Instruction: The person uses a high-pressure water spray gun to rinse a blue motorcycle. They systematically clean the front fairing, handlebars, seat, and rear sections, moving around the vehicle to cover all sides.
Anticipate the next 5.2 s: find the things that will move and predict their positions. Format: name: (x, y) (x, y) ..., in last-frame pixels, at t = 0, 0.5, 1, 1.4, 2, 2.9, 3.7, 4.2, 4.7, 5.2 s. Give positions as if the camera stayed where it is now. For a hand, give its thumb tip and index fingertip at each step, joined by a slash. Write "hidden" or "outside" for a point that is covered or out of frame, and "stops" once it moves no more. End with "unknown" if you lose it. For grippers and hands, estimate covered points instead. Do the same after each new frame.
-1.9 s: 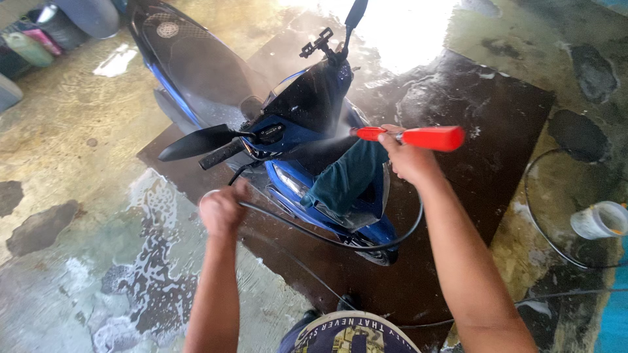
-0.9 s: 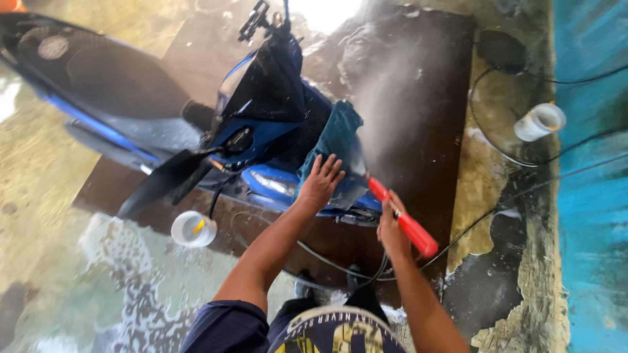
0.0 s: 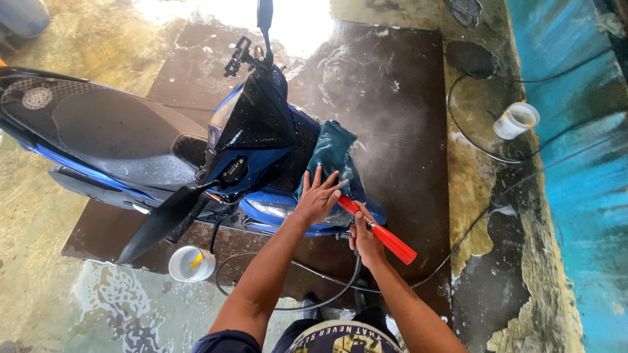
red pressure spray gun: (373, 227) (381, 225) (384, 243) (371, 242) (367, 237) (370, 257) (372, 254) (397, 241) (351, 229) (362, 143)
black rubber hose: (304, 307) (330, 298) (319, 322) (299, 307) (286, 281) (310, 321) (312, 328) (323, 303) (307, 320) (339, 209)
left hand: (339, 193)/(345, 180) (340, 189)/(345, 175) (341, 196)/(351, 186) (342, 201)/(350, 196) (341, 201)/(350, 196) (342, 202)/(348, 197) (342, 200)/(349, 194) (332, 221)/(332, 212) (321, 235)/(325, 212) (331, 239)/(340, 237)
right hand: (358, 213)/(353, 204) (373, 215)/(364, 210) (383, 232)/(369, 224) (367, 223)/(355, 238) (367, 217)/(349, 221) (361, 241)/(353, 231) (359, 240)/(357, 228) (384, 227)/(388, 213) (330, 221)/(328, 202) (340, 129)/(341, 113)

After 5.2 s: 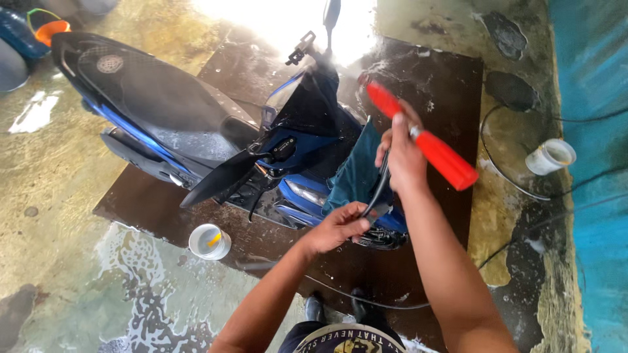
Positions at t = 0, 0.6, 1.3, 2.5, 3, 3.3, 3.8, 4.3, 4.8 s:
red pressure spray gun: (413, 130) (416, 132) (496, 190) (395, 308) (299, 296) (306, 306) (411, 313) (426, 303) (441, 273)
black rubber hose: (379, 191) (378, 262) (362, 287) outside (225, 316) (235, 311) (318, 328) (326, 334) (339, 324)
left hand: (365, 220)/(373, 221) (289, 228)/(272, 221) (241, 216)/(181, 209) (197, 203)/(197, 187) (229, 211)/(226, 197) (228, 223)/(217, 201) (284, 247)/(276, 227) (288, 240)/(280, 226) (288, 236)/(278, 220)
right hand: (396, 114)/(396, 101) (387, 136)/(373, 120) (500, 204)/(480, 175) (368, 299)/(369, 259) (285, 281)/(300, 258) (293, 294)/(307, 273) (403, 299)/(417, 291) (415, 290)/(422, 279) (429, 261)/(442, 252)

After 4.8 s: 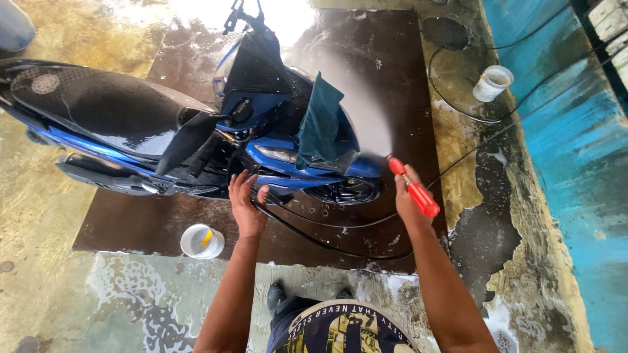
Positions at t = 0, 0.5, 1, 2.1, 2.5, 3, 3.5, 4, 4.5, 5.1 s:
red pressure spray gun: (410, 183) (367, 194) (317, 170) (292, 262) (344, 282) (351, 272) (337, 280) (186, 271) (138, 245) (98, 218)
black rubber hose: (334, 250) (295, 245) (265, 254) (219, 300) (225, 342) (233, 348) (213, 350) (74, 311) (34, 298) (36, 232)
left hand: (268, 186)/(255, 175) (252, 188)/(241, 175) (229, 186)/(233, 183) (194, 218)/(194, 214) (154, 242)/(147, 234) (148, 263)/(143, 249) (125, 270)/(131, 246) (0, 237)/(40, 213) outside/(30, 191) (47, 160)/(58, 152)
right hand: (398, 176)/(407, 167) (348, 189)/(353, 164) (296, 160)/(302, 128) (279, 254)/(293, 239) (334, 271)/(336, 264) (340, 261)/(341, 255) (326, 269)/(330, 262) (177, 257)/(188, 247) (122, 235)/(139, 217) (96, 206)/(111, 184)

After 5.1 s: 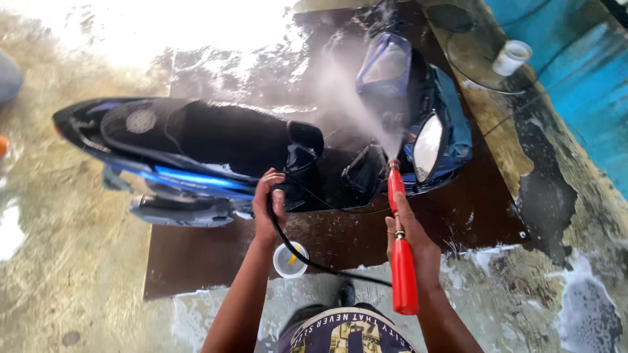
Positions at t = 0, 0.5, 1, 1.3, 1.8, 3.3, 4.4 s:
red pressure spray gun: (399, 233) (375, 226) (323, 251) (328, 242) (323, 213) (257, 91) (296, 143)
black rubber hose: (314, 265) (271, 212) (260, 202) (254, 201) (244, 164) (216, 92) (231, 133)
left hand: (279, 189)/(282, 179) (273, 149)/(282, 145) (281, 133)/(294, 130) (280, 126)/(295, 123) (270, 121)/(285, 118) (231, 57)/(251, 58) (241, 78)/(255, 74)
right hand: (388, 221)/(402, 195) (364, 211)/(379, 190) (331, 233)/(358, 220) (333, 224)/(355, 209) (319, 197)/(338, 183) (264, 84)/(271, 60) (293, 137)/(309, 130)

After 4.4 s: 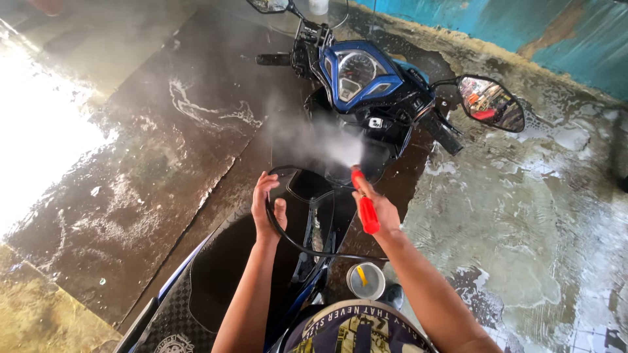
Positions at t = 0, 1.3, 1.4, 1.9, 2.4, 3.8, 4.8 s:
red pressure spray gun: (363, 198) (434, 205) (439, 205) (438, 217) (420, 274) outside outside
black rubber hose: (314, 253) (430, 303) (430, 309) outside outside outside outside
left hand: (284, 200)/(276, 183) (336, 266)/(344, 282) (331, 281)/(342, 300) outside outside outside outside
right hand: (355, 196)/(358, 178) (423, 209)/(419, 202) (426, 207)/(422, 201) (423, 218)/(416, 209) (407, 271)/(400, 269) outside outside

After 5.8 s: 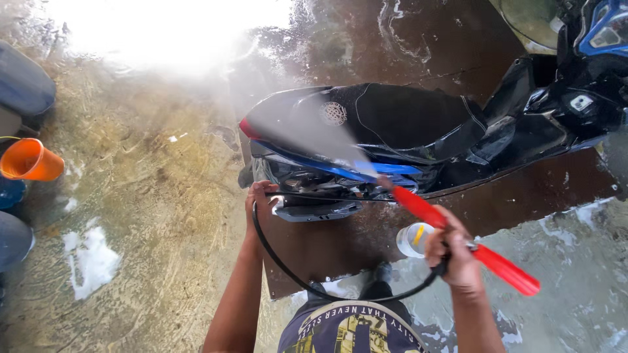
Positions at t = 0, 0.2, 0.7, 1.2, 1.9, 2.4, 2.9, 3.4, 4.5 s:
red pressure spray gun: (461, 238) (503, 235) (509, 207) (507, 165) (433, 127) (377, 112) (492, 163) (512, 193) (609, 231)
black rubber hose: (334, 298) (370, 285) (416, 266) (422, 240) (374, 225) (329, 206) (366, 200) (403, 217) (443, 223)
left hand: (255, 184)/(269, 183) (269, 176)/(282, 172) (330, 166)/(327, 166) (325, 157)/(317, 154) (282, 152)/(280, 153) (260, 143)/(258, 135) (291, 138)/(274, 129) (340, 138)/(326, 127) (347, 130)/(354, 141)
right hand: (456, 231)/(436, 206) (506, 228)/(483, 210) (490, 198)/(476, 191) (485, 160)/(470, 155) (414, 124)/(402, 120) (359, 107)/(360, 99) (483, 147)/(494, 146) (510, 181)/(522, 177) (607, 210)/(627, 205)

